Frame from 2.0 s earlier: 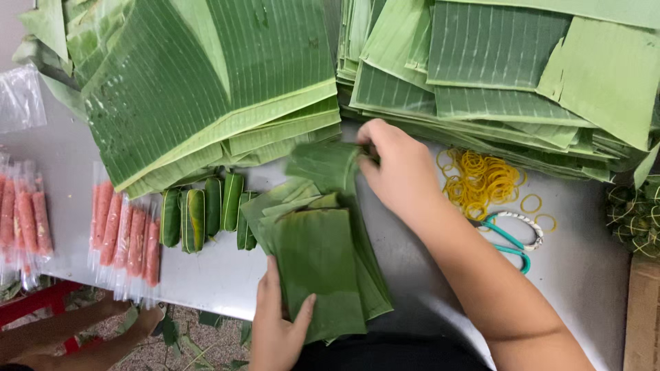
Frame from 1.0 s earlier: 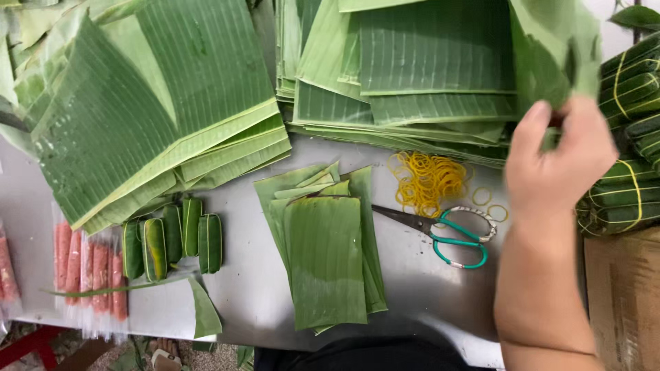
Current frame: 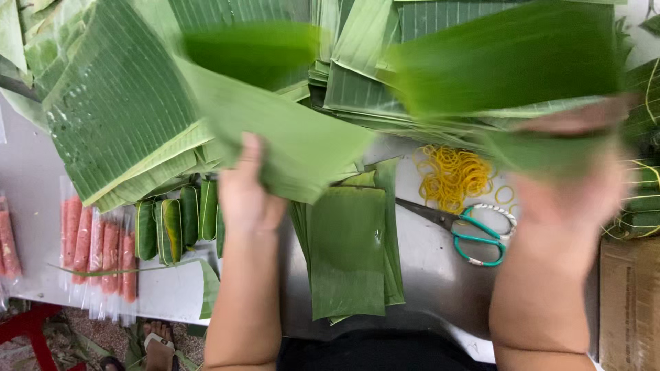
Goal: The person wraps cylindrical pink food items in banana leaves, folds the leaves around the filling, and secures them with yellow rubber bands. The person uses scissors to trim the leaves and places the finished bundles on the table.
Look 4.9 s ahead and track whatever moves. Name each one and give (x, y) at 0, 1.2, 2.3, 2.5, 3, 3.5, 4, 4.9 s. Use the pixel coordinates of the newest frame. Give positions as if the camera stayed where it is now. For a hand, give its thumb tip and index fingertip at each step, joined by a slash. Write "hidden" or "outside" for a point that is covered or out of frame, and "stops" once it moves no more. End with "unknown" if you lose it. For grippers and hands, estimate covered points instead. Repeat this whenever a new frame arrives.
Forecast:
teal-handled scissors: (459, 227) (459, 227) (459, 227) (459, 227) (459, 227) (467, 232) (400, 323) (372, 308)
pale split banana leaf: (284, 129) (346, 157) (406, 209) (372, 220) (384, 224) (346, 162) (226, 256) (222, 356)
left hand: (253, 141)/(248, 117) (345, 183)/(352, 170) (387, 235)/(403, 227) (354, 167)/(379, 175) (401, 237)/(403, 228) (342, 154)/(349, 145) (248, 246)/(204, 217) (225, 341)/(226, 307)
right hand: (538, 143)/(541, 113) (398, 185)/(379, 174) (459, 152)/(440, 140) (392, 236)/(372, 206) (389, 198)/(417, 202) (487, 250)/(486, 221) (392, 345)/(365, 288) (362, 320)/(363, 292)

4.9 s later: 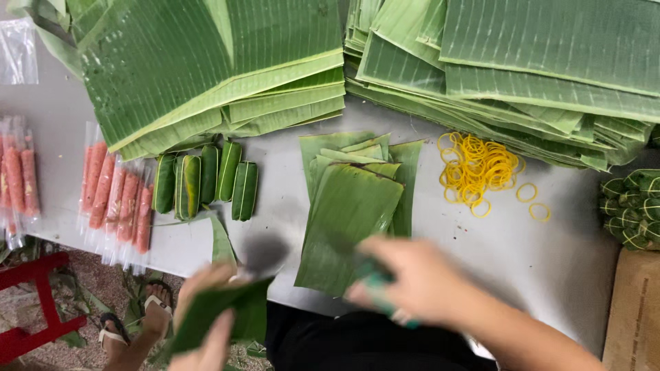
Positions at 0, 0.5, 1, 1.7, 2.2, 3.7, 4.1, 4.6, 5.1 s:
teal-handled scissors: (376, 283) (513, 195) stops
pale split banana leaf: (222, 314) (355, 311) (397, 208) (370, 208) (370, 208) (384, 216) (384, 216) (376, 204) (399, 275)
pink sausage in plastic sleeve: (128, 206) (128, 206) (128, 206) (128, 206) (122, 202) (386, 240) hidden hidden hidden
left hand: (225, 300)/(230, 268) (326, 317)/(335, 298) (356, 239)/(330, 196) (148, 227)/(136, 231) (133, 220)/(113, 224) (370, 273)/(368, 248) (369, 248)/(373, 228) (363, 281)/(366, 267) (368, 286)/(374, 269)
right hand: (365, 295)/(367, 270) (418, 290)/(412, 239) (454, 206)/(445, 194) (367, 262)/(344, 243) (366, 258)/(343, 239) (398, 270)/(395, 244) (392, 248)/(391, 230) (404, 232)/(391, 204) (393, 286)/(390, 246)

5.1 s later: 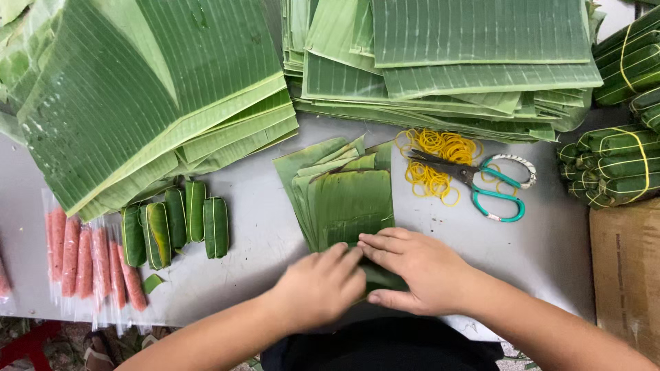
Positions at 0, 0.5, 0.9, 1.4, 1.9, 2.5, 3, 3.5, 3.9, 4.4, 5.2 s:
pale split banana leaf: (376, 273) (352, 245) (344, 243) hidden hidden hidden hidden hidden hidden hidden hidden
dark rectangular banana leaf piece: (353, 211) (355, 206) (351, 211) (350, 218) (354, 214) (355, 193) (350, 185) (384, 163) (348, 159) (376, 169) (359, 211)
left hand: (350, 290)/(353, 273) (351, 233)/(348, 225) (330, 229)/(350, 218) (341, 233)/(346, 216) (351, 263)/(347, 242) (350, 237)/(351, 216) (344, 212)/(346, 173) (374, 181)/(382, 150) (361, 173)/(352, 132) (375, 204)/(374, 132) (359, 208)/(366, 178)
right hand: (374, 286)/(365, 247) (370, 260)/(363, 233) (365, 264)/(362, 236) (370, 265)/(368, 240) (369, 261)/(361, 234) (363, 235)/(358, 210) (364, 212)/(358, 180) (400, 167)/(386, 117) (367, 202)/(366, 162) (377, 212)/(384, 151) (356, 225)/(346, 180)

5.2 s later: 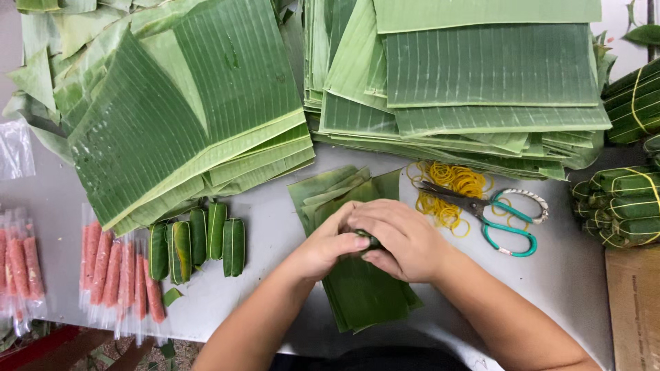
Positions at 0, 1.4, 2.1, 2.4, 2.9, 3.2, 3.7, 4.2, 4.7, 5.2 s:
dark rectangular banana leaf piece: (366, 240) (343, 279) (348, 267) (347, 261) hidden hidden hidden hidden hidden hidden
banana leaf outer wrapper: (366, 283) (344, 239) (348, 234) (348, 231) (348, 234) (346, 239) (337, 229) (329, 229) (326, 235) (356, 233)
left hand: (367, 237)/(376, 207) (355, 329)/(359, 301) (344, 274)/(342, 265) (343, 258)/(345, 243) (345, 272)/(341, 256) (339, 258)/(339, 240) (337, 241)/(333, 211) (342, 239)/(332, 199) (344, 236)/(338, 204) (358, 267)/(347, 195)
right hand: (362, 254)/(354, 211) (359, 289)/(355, 271) (364, 282)/(354, 261) (365, 282)/(356, 258) (357, 271)/(353, 251) (357, 270)/(352, 247) (361, 243)/(348, 217) (360, 233)/(348, 187) (355, 258)/(344, 224) (368, 271)/(358, 214)

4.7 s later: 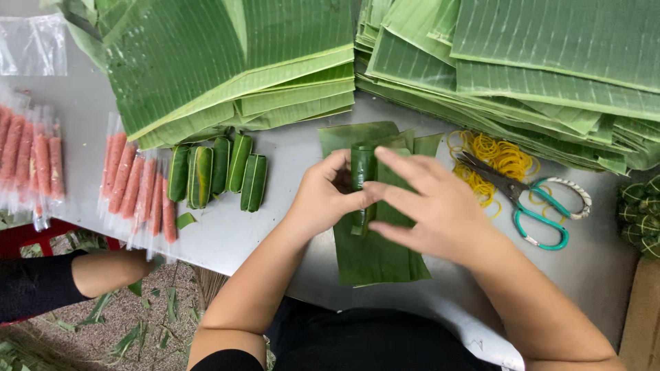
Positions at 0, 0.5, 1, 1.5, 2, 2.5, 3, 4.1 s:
banana leaf outer wrapper: (362, 188) (396, 191) (399, 191) (418, 194) (415, 202) (417, 213) (418, 186) (411, 180)
left hand: (373, 195)/(372, 160) (383, 229)/(386, 152) (387, 207)/(395, 169) (373, 188)/(406, 202) (385, 234)/(396, 157) (393, 248)/(406, 167) (394, 235)/(400, 150) (379, 207)/(402, 155)
right hand: (381, 219)/(380, 181) (393, 235)/(396, 174) (388, 218)/(390, 172) (392, 197)/(391, 179) (408, 177)/(402, 161) (407, 175)/(395, 178) (498, 140)/(502, 139) (388, 230)/(400, 221)

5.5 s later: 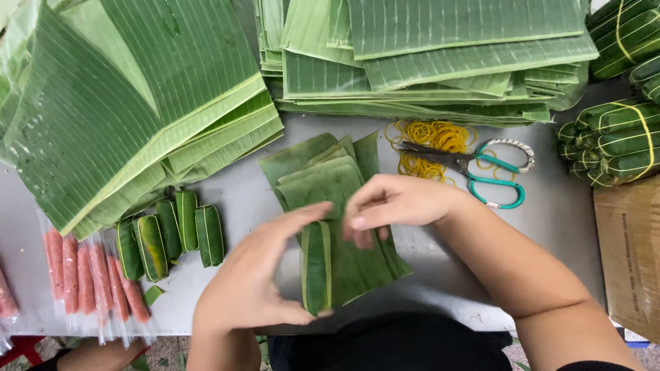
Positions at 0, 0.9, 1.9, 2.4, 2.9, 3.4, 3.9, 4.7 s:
banana leaf outer wrapper: (317, 266) (210, 224) (210, 224) (210, 224) (210, 224) (210, 224) (210, 224) hidden
yellow rubber band: (326, 266) hidden hidden (213, 230) (213, 230) (213, 230) (213, 230) hidden
large banana leaf with pale rib: (134, 103) (203, 69) (110, 125) (315, 128) (306, 128) (104, 234) (352, 174) (227, 163)
thin pale leaf rib strip: hidden hidden (475, 142) (409, 152) (389, 179) (503, 170) hidden hidden
left hand: (318, 307)/(309, 206) (231, 205)/(244, 170) (122, 167)/(119, 143) (258, 178)/(266, 160) (249, 166)/(252, 145) (119, 204)/(107, 164) (364, 276)/(324, 188) (219, 171)/(217, 154)
right hand: (353, 219)/(348, 230) outside (548, 70)/(533, 120) (327, 206)/(330, 215) (373, 166)/(351, 168) (558, 101)/(536, 121) (368, 236)/(375, 252) (260, 166)/(258, 143)

